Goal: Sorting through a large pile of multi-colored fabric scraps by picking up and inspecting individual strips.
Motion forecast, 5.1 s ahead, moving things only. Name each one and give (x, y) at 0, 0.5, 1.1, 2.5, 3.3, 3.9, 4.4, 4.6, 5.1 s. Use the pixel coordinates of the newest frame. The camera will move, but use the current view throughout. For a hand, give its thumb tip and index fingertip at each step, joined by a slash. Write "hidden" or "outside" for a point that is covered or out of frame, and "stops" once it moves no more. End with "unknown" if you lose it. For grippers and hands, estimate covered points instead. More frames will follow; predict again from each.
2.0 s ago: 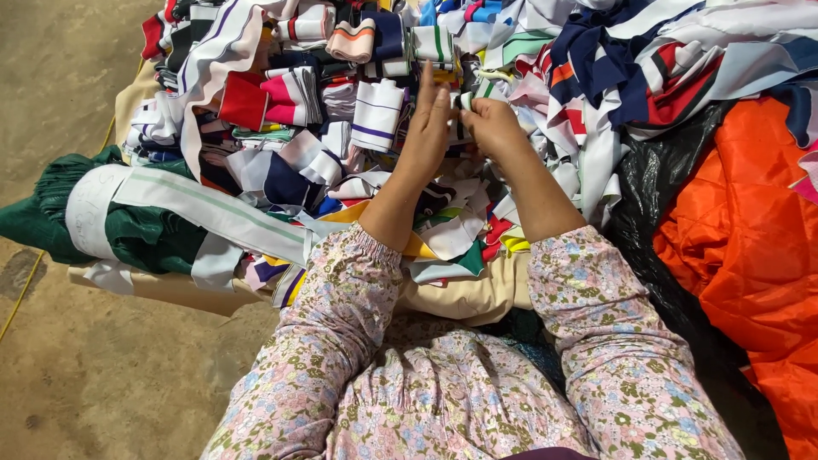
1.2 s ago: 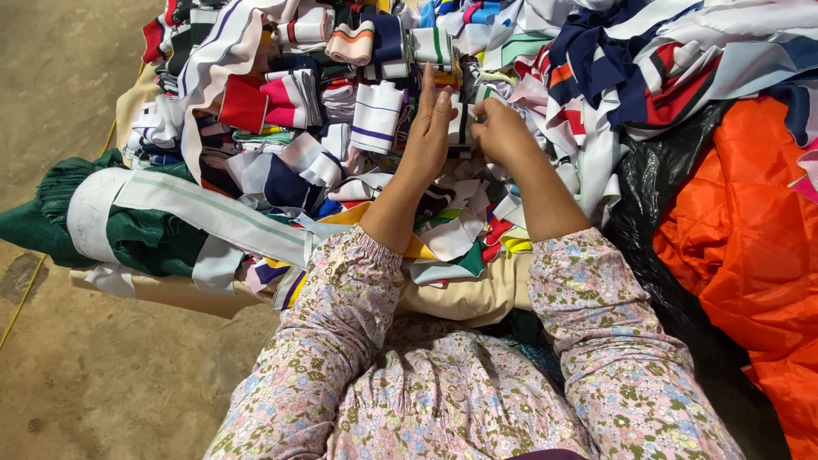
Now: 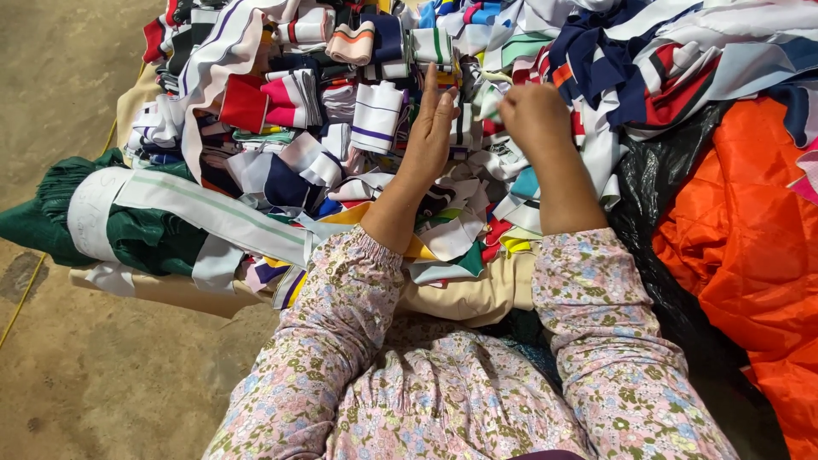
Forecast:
white fabric strip with green stripe: (491, 103) (513, 73) (503, 104) (509, 128) (481, 133) (526, 111) (487, 126) stops
left hand: (446, 97)/(430, 62) (470, 111)/(461, 69) (477, 118)/(492, 120) (500, 148)/(511, 154) (451, 92)/(464, 61) (488, 142)/(499, 150) (472, 109)/(473, 103) (467, 106)/(463, 113) (465, 102)/(463, 113)
right hand: (501, 103)/(506, 109) (552, 38)/(544, 54) (528, 52)/(527, 66) (541, 87)/(521, 87) (481, 79)/(471, 67) (614, 24)/(599, 4) (494, 71)/(480, 57) (495, 68)/(521, 98) (490, 68)/(522, 98)

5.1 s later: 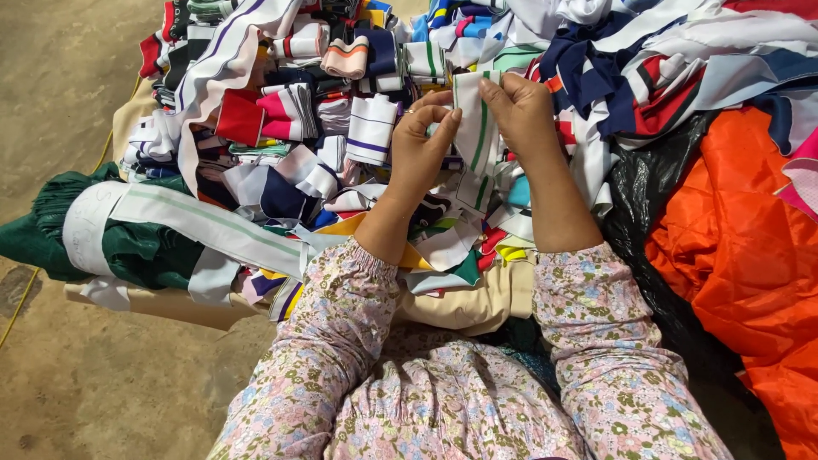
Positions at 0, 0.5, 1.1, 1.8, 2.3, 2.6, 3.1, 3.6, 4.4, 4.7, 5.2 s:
white fabric strip with green stripe: (476, 133) (472, 144) (490, 127) (500, 131) (455, 135) (447, 122) (449, 120) (474, 127) (441, 124) (461, 117) (458, 112)
left hand: (457, 115)/(456, 125) (463, 117)/(472, 100) (489, 159)/(496, 160) (484, 148)/(488, 172) (433, 105)/(464, 114) (417, 101)/(448, 100) (422, 100)/(445, 91) (450, 108)/(460, 83) (446, 124)/(444, 110) (467, 133)/(476, 111) (460, 120)/(467, 112)
right hand: (482, 81)/(513, 110) (481, 90)/(476, 62) (508, 66)/(505, 61) (515, 63)/(516, 68) (473, 144)/(465, 133) (471, 159)/(460, 147) (479, 136)/(480, 136) (484, 87)/(478, 88) (461, 155)/(458, 146) (465, 100)/(471, 102) (463, 93)/(470, 89)

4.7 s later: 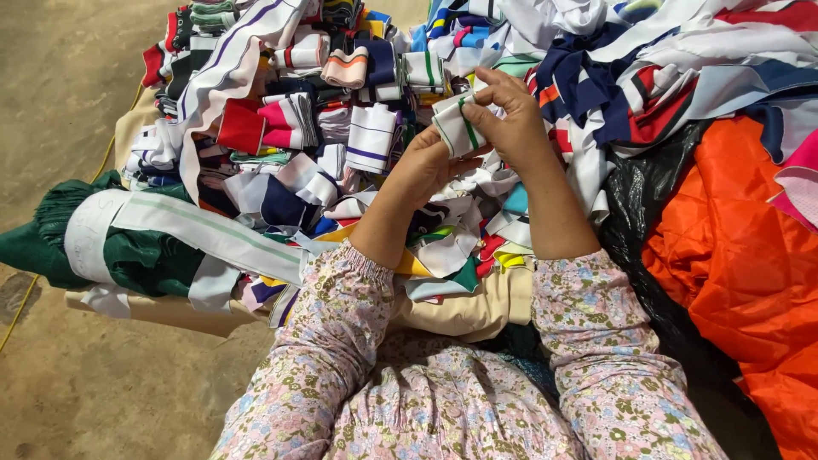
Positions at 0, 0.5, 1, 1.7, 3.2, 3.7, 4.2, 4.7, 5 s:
white fabric strip with green stripe: (460, 124) (458, 118) (451, 116) (452, 123) (446, 142) stops
plain white fabric strip: hidden hidden hidden hidden (497, 113) (470, 126) (493, 80) (519, 149) (513, 142)
left hand: (466, 139)/(474, 118) (459, 127)/(466, 119) (415, 107)/(384, 69) (439, 116)/(427, 92) (491, 161)/(504, 154) (446, 120)/(452, 115) (445, 120)/(453, 99) (488, 156)/(490, 108) (482, 173)/(487, 185)
right hand: (463, 107)/(470, 109) (462, 101)/(469, 96) (459, 108)/(463, 121) (454, 130)/(465, 99) (510, 84)/(507, 81) (483, 151)/(480, 142) (543, 76)/(524, 63) (510, 102)/(501, 99) (536, 67)/(520, 73)

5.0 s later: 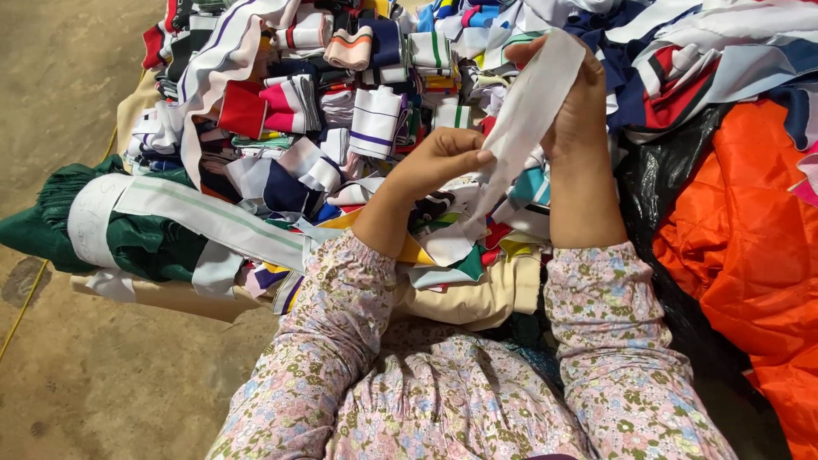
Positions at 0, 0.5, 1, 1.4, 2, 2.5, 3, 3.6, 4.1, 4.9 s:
plain white fabric strip: (521, 125) (482, 153) (489, 130) (482, 110) (531, 76) (531, 76) hidden hidden hidden hidden
red fabric strip with white edges: (488, 125) hidden hidden hidden hidden (492, 129) (526, 70) (466, 105) (455, 120) (431, 111)
left hand: (489, 157)/(494, 170) (459, 138)/(460, 149) (439, 97)/(457, 101) (452, 102)/(466, 101) (454, 104)/(465, 86) (459, 107)/(469, 90) (455, 107)/(468, 92) (489, 137)/(493, 144) (428, 94)/(443, 63) (388, 82)/(383, 47)
right hand: (547, 46)/(531, 53) (505, 135)/(476, 138) (492, 107)/(484, 118) (556, 60)/(536, 51) (488, 151)/(475, 130) (494, 137)/(498, 124) (534, 63)/(542, 56) (457, 102)/(459, 83) (530, 143)/(506, 145) (496, 154)/(490, 143)

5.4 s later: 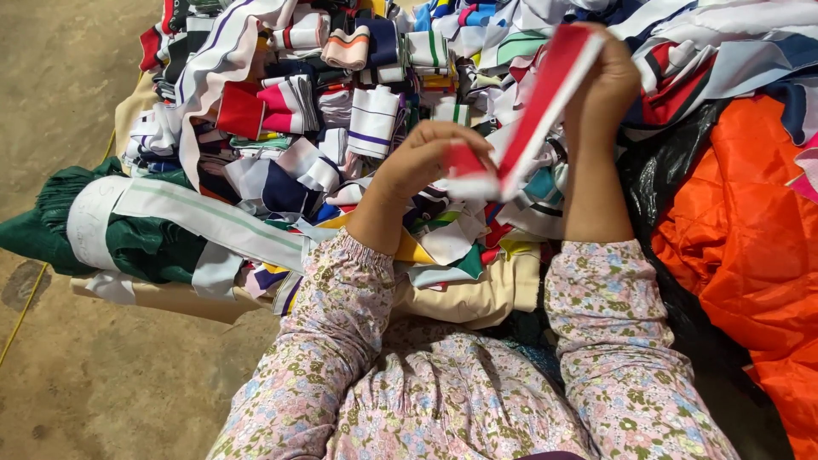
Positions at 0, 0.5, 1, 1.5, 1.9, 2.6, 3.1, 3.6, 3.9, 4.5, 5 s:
red fabric strip with white edges: (530, 121) (436, 126) (456, 138) (482, 148) (497, 119) (508, 117) (463, 132) (493, 117) (502, 130) (493, 119) (470, 133)
left hand: (465, 148)/(486, 151) (417, 86)/(468, 97) (444, 102)/(451, 73) (426, 92)/(423, 54) (480, 157)/(491, 170) (480, 142)/(490, 103) (453, 109)/(467, 94) (490, 152)/(503, 141) (480, 136)/(501, 155) (491, 133)/(505, 127) (447, 101)/(475, 102)
right hand: (587, 40)/(577, 30) (451, 135)/(426, 126) (467, 101)/(471, 102) (477, 97)/(474, 86) (545, 48)/(535, 46) (552, 57)/(537, 40) (472, 105)/(461, 83) (509, 66)/(509, 56) (547, 58)/(542, 41) (512, 61)/(518, 52) (509, 73)/(475, 84)

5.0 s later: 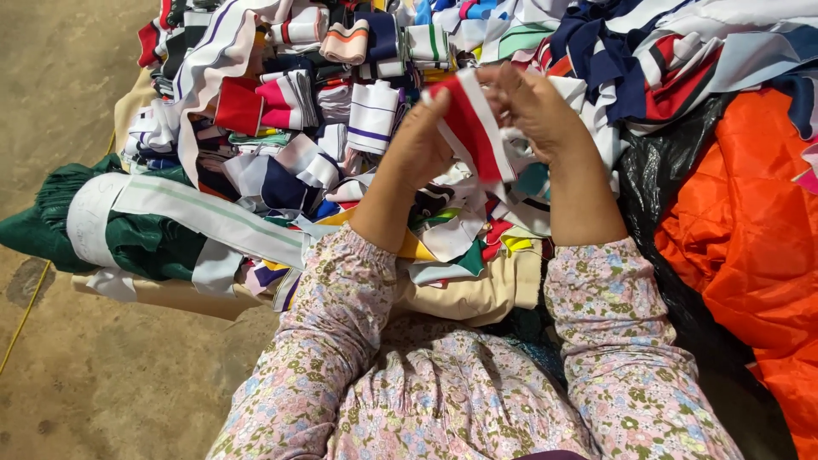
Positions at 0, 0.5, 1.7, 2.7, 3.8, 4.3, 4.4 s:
red fabric strip with white edges: (470, 128) (465, 100) (461, 108) (490, 133) (465, 145) (473, 145) (474, 140)
left hand: (447, 95)/(475, 96) (444, 91)/(473, 77) (459, 109)/(469, 103) (469, 134)/(487, 155) (432, 90)/(454, 102) (467, 108)/(475, 75) (469, 111)/(471, 76)
right hand: (510, 66)/(476, 78) (472, 91)/(464, 90) (465, 123)/(456, 112) (515, 81)/(508, 77) (463, 130)/(454, 119) (473, 102)/(462, 92) (476, 92)/(469, 78)

